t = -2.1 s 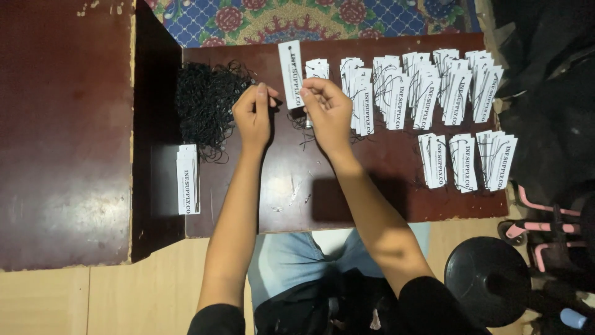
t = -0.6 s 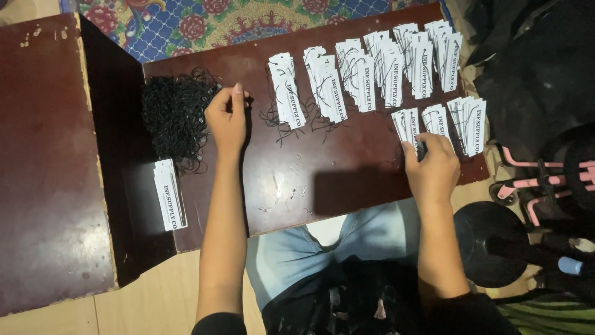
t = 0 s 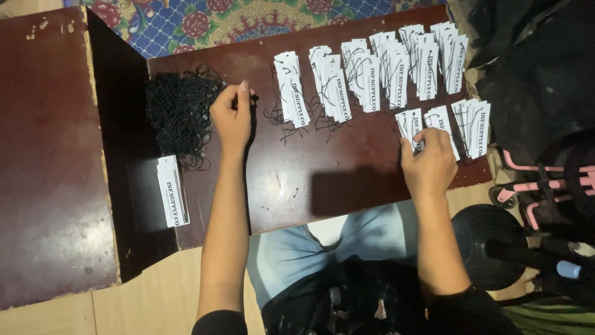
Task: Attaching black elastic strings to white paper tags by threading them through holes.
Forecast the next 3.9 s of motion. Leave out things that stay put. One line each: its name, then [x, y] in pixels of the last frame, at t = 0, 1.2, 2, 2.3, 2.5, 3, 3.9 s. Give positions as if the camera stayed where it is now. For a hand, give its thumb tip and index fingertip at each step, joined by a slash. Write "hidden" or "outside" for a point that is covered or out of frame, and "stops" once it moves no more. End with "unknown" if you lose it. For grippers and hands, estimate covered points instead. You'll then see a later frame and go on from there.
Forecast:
white paper tag with black string: [480, 128] [477, 124] [449, 129] [449, 130] [449, 129] [452, 138] [452, 138]
right hand: [403, 141]/[418, 144] [451, 142]/[465, 141] [440, 132]/[454, 136] [436, 128]/[451, 135] [440, 125]/[452, 133] [468, 132]/[489, 128] [442, 115]/[448, 110]

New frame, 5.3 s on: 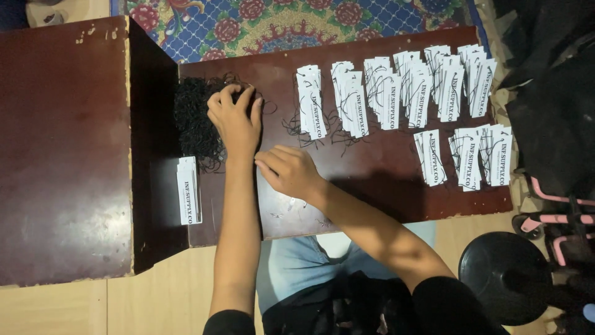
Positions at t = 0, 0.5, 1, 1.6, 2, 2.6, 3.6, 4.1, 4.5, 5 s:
white paper tag: [189, 193] [189, 193] [189, 193] [189, 193] [189, 193] [189, 193] [189, 193] [189, 193] [186, 198] [191, 179]
black elastic string: hidden [252, 98] [254, 98] [286, 113] [296, 113] [277, 107] [266, 99] stops
left hand: [256, 100]/[252, 93] [246, 104]/[248, 100] [249, 97]/[247, 100] [286, 112]/[285, 112] [275, 118]/[277, 130] [199, 114]/[207, 110] [264, 98]/[264, 91] [264, 99]/[266, 94] [267, 100]/[268, 96] [267, 104]/[266, 99]
right hand: [257, 159]/[256, 160] [260, 154]/[258, 154] [270, 135]/[268, 134] [291, 116]/[290, 112] [322, 100]/[318, 99] [315, 107]/[315, 112] [233, 161]/[235, 160] [190, 195]/[187, 172] [189, 185]/[185, 167] [193, 171]/[189, 163]

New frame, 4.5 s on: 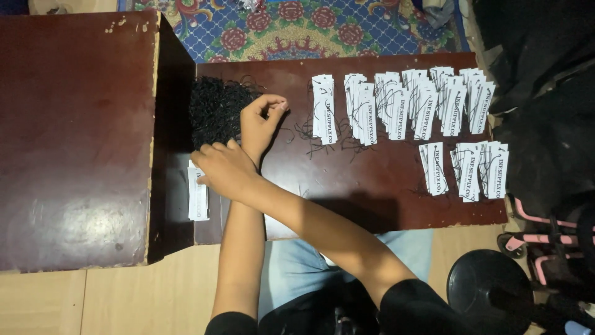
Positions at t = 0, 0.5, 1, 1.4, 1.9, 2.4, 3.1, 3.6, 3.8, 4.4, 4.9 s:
white paper tag: [198, 193] [212, 171] [313, 130] [314, 125] [310, 124] [309, 124] [314, 121] [312, 126] [311, 130] [301, 133] [315, 123]
black elastic string: [285, 104] [287, 105] [291, 102] [295, 106] [296, 108] [297, 109] [299, 109] [302, 110] [303, 111] [294, 109] [291, 109]
left hand: [285, 103]/[287, 99] [285, 107]/[285, 102] [287, 103]/[291, 98] [294, 106]/[295, 103] [301, 109]/[301, 107] [299, 112]/[299, 108] [300, 115]/[300, 101] [305, 113]/[305, 107] [303, 114]/[304, 109] [282, 100]/[286, 99] [263, 104]/[264, 96]
right hand: [201, 181]/[198, 162] [212, 164]/[209, 156] [311, 120]/[304, 116] [318, 116]/[319, 103] [308, 119]/[308, 106] [304, 121]/[305, 108] [311, 117]/[310, 103] [307, 119]/[308, 108] [306, 121]/[306, 110] [303, 125]/[304, 118] [320, 116]/[321, 115]

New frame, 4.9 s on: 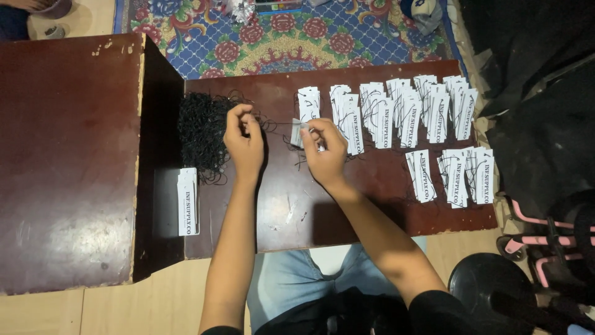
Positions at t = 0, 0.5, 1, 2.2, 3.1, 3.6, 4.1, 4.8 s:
white paper tag: [299, 135] [326, 117] [311, 128] [392, 184] stops
black elastic string: [276, 122] [292, 129] [290, 142] [389, 168] stops
black elastic string: hidden hidden hidden hidden hidden [257, 121] [262, 127] [271, 126]
left hand: [250, 117]/[250, 110] [271, 129]/[276, 123] [283, 143]/[285, 145] [275, 125]/[280, 130] [243, 112]/[245, 103] [233, 109]/[235, 100] [238, 111]/[243, 103] [264, 118]/[268, 128]
right hand: [304, 128]/[305, 127] [339, 114]/[341, 111] [326, 120]/[324, 114] [398, 175]/[396, 170] [283, 176]/[281, 166] [268, 150]/[255, 131] [272, 147]/[269, 146] [277, 134]/[278, 137]

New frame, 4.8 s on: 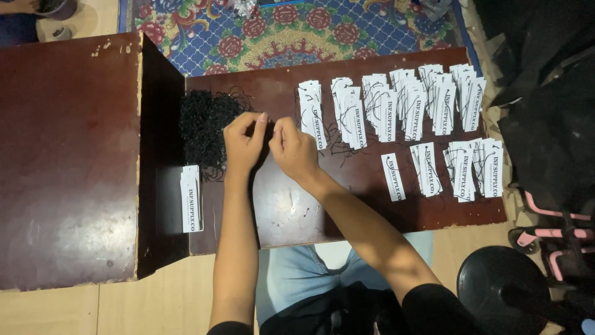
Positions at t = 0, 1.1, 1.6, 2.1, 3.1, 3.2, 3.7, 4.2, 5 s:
white paper tag: [192, 201] [192, 201] [192, 201] [192, 201] [192, 201] [192, 201] [192, 205] [195, 191] [280, 140]
black elastic string: [271, 122] [263, 122] [264, 123] [272, 121] [260, 115] [260, 113] [262, 115] [263, 115] [271, 114]
left hand: [264, 114]/[269, 124] [251, 115]/[253, 101] [249, 106]/[246, 130] [266, 115]/[272, 120] [251, 106]/[253, 104] [255, 106]/[255, 103] [254, 108]/[256, 107] [256, 107]/[256, 106] [271, 118]/[276, 113]
right hand: [278, 130]/[279, 133] [275, 132]/[272, 143] [290, 118]/[281, 125] [277, 128]/[272, 138] [250, 153]/[254, 156] [239, 160]/[245, 162] [198, 203]/[196, 177] [198, 178]/[197, 165] [287, 129]/[281, 112]

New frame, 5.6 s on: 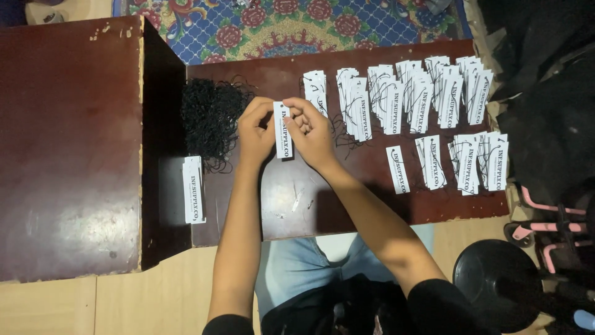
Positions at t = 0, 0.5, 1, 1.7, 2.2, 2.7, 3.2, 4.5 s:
white paper tag: [284, 129] [289, 132] [281, 122] [257, 105] [236, 103] [269, 113] [280, 117] [383, 153]
black elastic string: [278, 103] [285, 107] [286, 110] [257, 130] [248, 129] [264, 104] [274, 107] [387, 136]
left hand: [280, 108]/[286, 110] [284, 111]/[289, 111] [274, 106]/[282, 108] [241, 96]/[242, 93] [215, 95]/[216, 90] [257, 99]/[258, 97] [268, 105]/[272, 103] [256, 96]/[261, 100]
right hand: [287, 118]/[284, 102] [292, 109]/[288, 107] [294, 111]/[290, 113] [270, 156]/[271, 163] [275, 158]/[270, 161] [281, 124]/[279, 125] [287, 115]/[291, 107] [393, 151]/[388, 144]

